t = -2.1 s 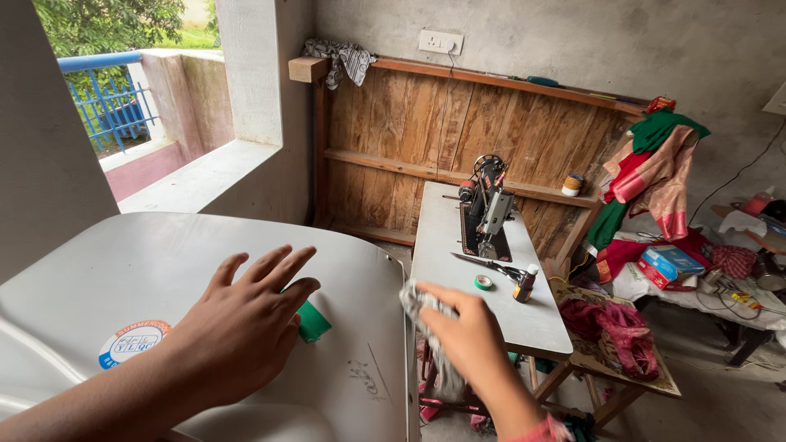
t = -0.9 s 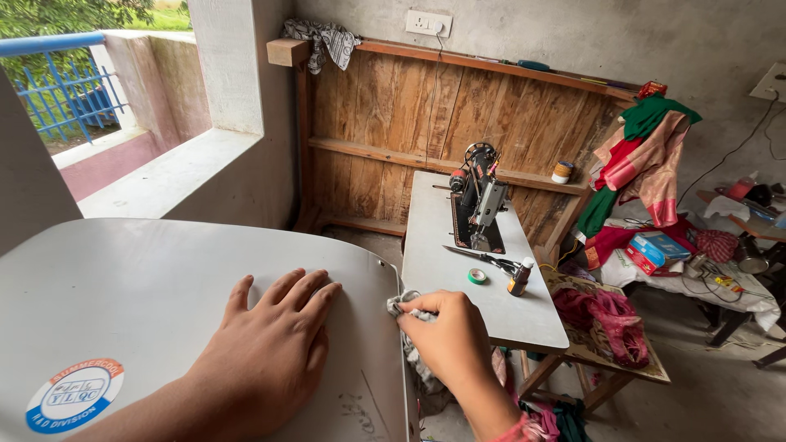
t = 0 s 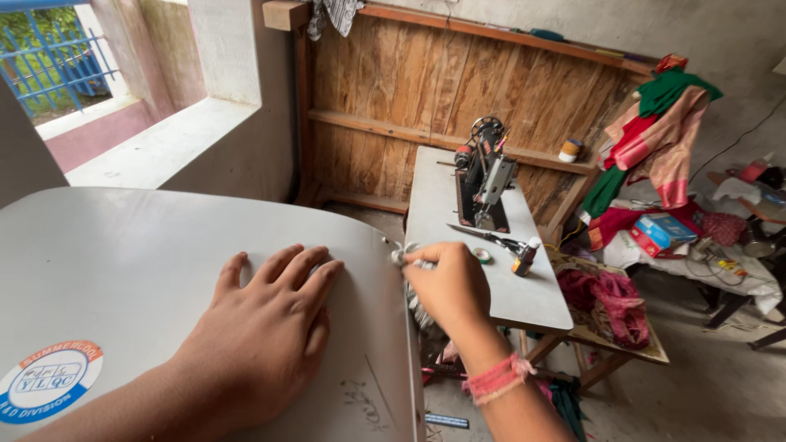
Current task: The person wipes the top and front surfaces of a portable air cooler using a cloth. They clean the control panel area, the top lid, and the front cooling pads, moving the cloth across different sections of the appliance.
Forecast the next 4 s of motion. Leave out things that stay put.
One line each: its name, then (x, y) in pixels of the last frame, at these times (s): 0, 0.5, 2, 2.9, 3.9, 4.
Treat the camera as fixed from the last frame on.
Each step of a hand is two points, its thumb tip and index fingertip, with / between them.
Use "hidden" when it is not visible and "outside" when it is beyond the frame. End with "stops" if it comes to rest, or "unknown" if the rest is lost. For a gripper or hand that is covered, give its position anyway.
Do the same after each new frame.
grey crumpled cleaning cloth: (409, 276) (402, 223) outside outside outside outside
left hand: (319, 316)/(326, 258) (322, 310)/(330, 255) outside outside outside outside
right hand: (407, 271)/(410, 263) (402, 225)/(403, 217) outside (328, 395)/(325, 350) outside/(487, 381) outside/(482, 373)

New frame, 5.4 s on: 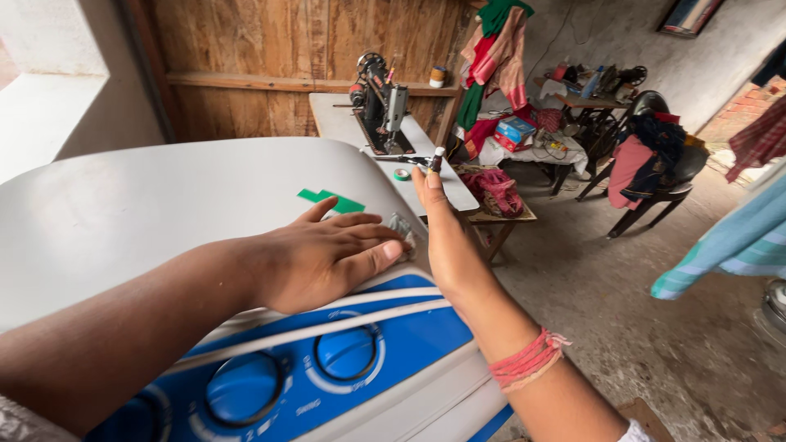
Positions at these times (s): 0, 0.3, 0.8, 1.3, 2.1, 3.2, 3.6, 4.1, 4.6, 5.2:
grey crumpled cleaning cloth: (395, 233) (360, 241) (361, 243) (334, 255) (365, 249) (270, 166) (321, 252) (291, 291) (35, 357) (106, 337)
left hand: (388, 253)/(400, 238) (346, 265)/(369, 247) (355, 260)/(375, 245) (315, 278)/(353, 264) (350, 263)/(382, 258) (225, 129)/(215, 102) (144, 300)/(142, 313) (71, 382)/(49, 393) outside outside
right hand: (438, 181)/(414, 172) (402, 198)/(405, 179) (388, 205)/(396, 173) (388, 216)/(388, 185) (395, 217)/(376, 183) (300, 156)/(271, 132) (345, 263)/(315, 222) (331, 287)/(275, 298) (92, 343)/(12, 341) (153, 325)/(104, 338)

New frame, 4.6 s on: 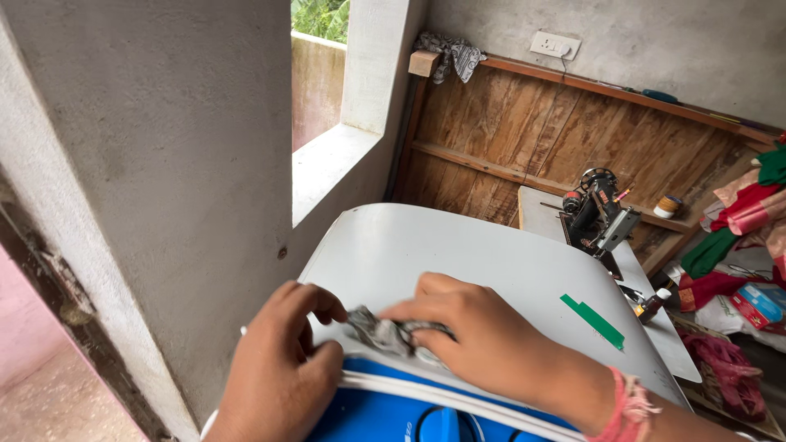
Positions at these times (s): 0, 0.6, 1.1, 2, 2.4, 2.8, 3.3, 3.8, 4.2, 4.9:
grey crumpled cleaning cloth: (391, 335) (416, 341) (333, 281) (329, 286) (335, 336) (340, 339) (343, 336) (344, 332) (322, 320) (321, 299)
left hand: (325, 350)/(336, 323) (299, 320)/(300, 276) (295, 332)/(295, 276) (293, 338)/(275, 271) (302, 343)/(279, 271) (298, 351)/(284, 275) (293, 349)/(281, 273) (296, 345)/(290, 271) (297, 348)/(284, 274) (288, 316)/(296, 291)
right hand: (421, 344)/(384, 318) (448, 349)/(415, 341) (365, 279)/(331, 272) (359, 275)/(310, 279) (376, 330)/(329, 345) (384, 340)/(336, 356) (386, 338)/(336, 349) (385, 335)/(341, 343) (360, 328)/(315, 339) (382, 306)/(344, 309)

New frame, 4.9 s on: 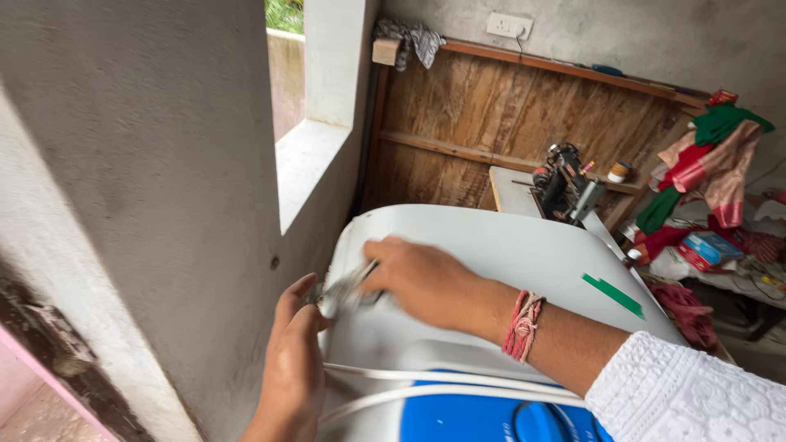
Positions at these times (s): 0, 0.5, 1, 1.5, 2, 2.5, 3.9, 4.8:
grey crumpled cleaning cloth: (344, 290) (338, 251) (386, 338) (385, 356) (382, 265) (415, 287) (449, 305) (446, 288)
white power cord: (491, 386) (491, 386) (411, 420) (475, 370) stops
left hand: (315, 309)/(315, 286) (345, 272)/(343, 238) (373, 329)/(390, 337) (382, 368)/(401, 353) (383, 261)/(391, 267) (407, 297)/(418, 288) (428, 313)/(451, 312) (431, 298)/(448, 292)
right hand: (402, 288)/(366, 296) (398, 295)/(392, 287) (404, 415)/(414, 415) (415, 335)/(419, 343) (458, 293)/(440, 282) (475, 287)/(458, 280) (541, 308)/(522, 277) (523, 305)/(532, 270)

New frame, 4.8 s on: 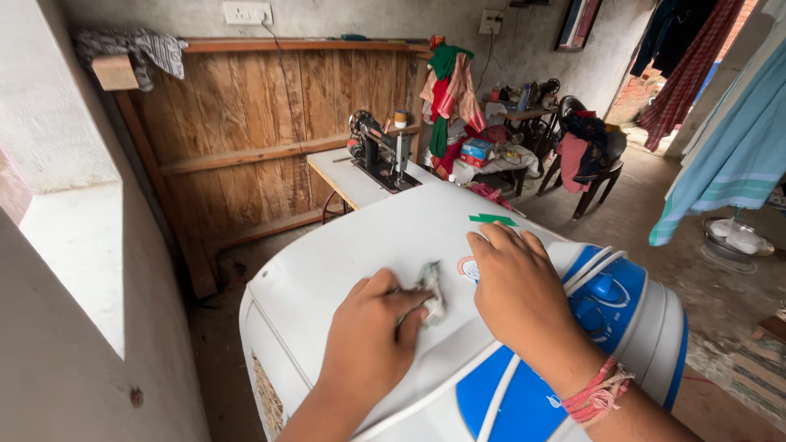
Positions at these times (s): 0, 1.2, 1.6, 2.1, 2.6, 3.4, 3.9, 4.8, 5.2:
grey crumpled cleaning cloth: (425, 298) (401, 344) (446, 291) (401, 322) (464, 274) (456, 278) (459, 266) (464, 265) (466, 272)
left hand: (418, 317)/(429, 301) (405, 382)/(406, 344) (431, 322)/(447, 296) (381, 355)/(395, 294) (438, 295)/(468, 279) (442, 297)/(454, 290) (444, 283)/(456, 268) (451, 296)/(465, 265) (426, 309)/(460, 277)
right hand: (489, 271)/(476, 238) (487, 292)/(489, 268) (494, 298)/(482, 259) (500, 301)/(487, 276) (498, 299)/(484, 281) (502, 302)/(485, 282) (504, 306)/(484, 289) (503, 308)/(484, 296) (500, 312)/(492, 318)

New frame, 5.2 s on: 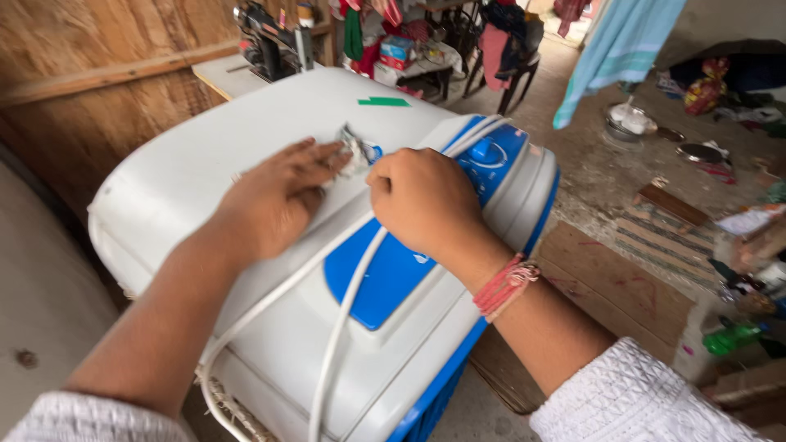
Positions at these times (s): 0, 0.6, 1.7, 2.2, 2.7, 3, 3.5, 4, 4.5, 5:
grey crumpled cleaning cloth: (349, 150) (302, 141) (329, 141) (331, 111) (329, 116) (335, 104) (330, 112) (328, 104) (330, 99) (279, 90)
left hand: (311, 195)/(344, 157) (275, 185)/(296, 141) (308, 175)/(329, 149) (317, 137)/(335, 114) (320, 150)/(340, 125) (330, 128)/(346, 108) (317, 143)/(336, 120) (324, 139)/(336, 112) (323, 128)/(338, 103) (278, 111)/(287, 88)
right hand: (380, 180)/(376, 190) (386, 186)/(384, 198) (377, 180)/(362, 159) (373, 166)/(367, 145) (353, 157)/(368, 123) stops

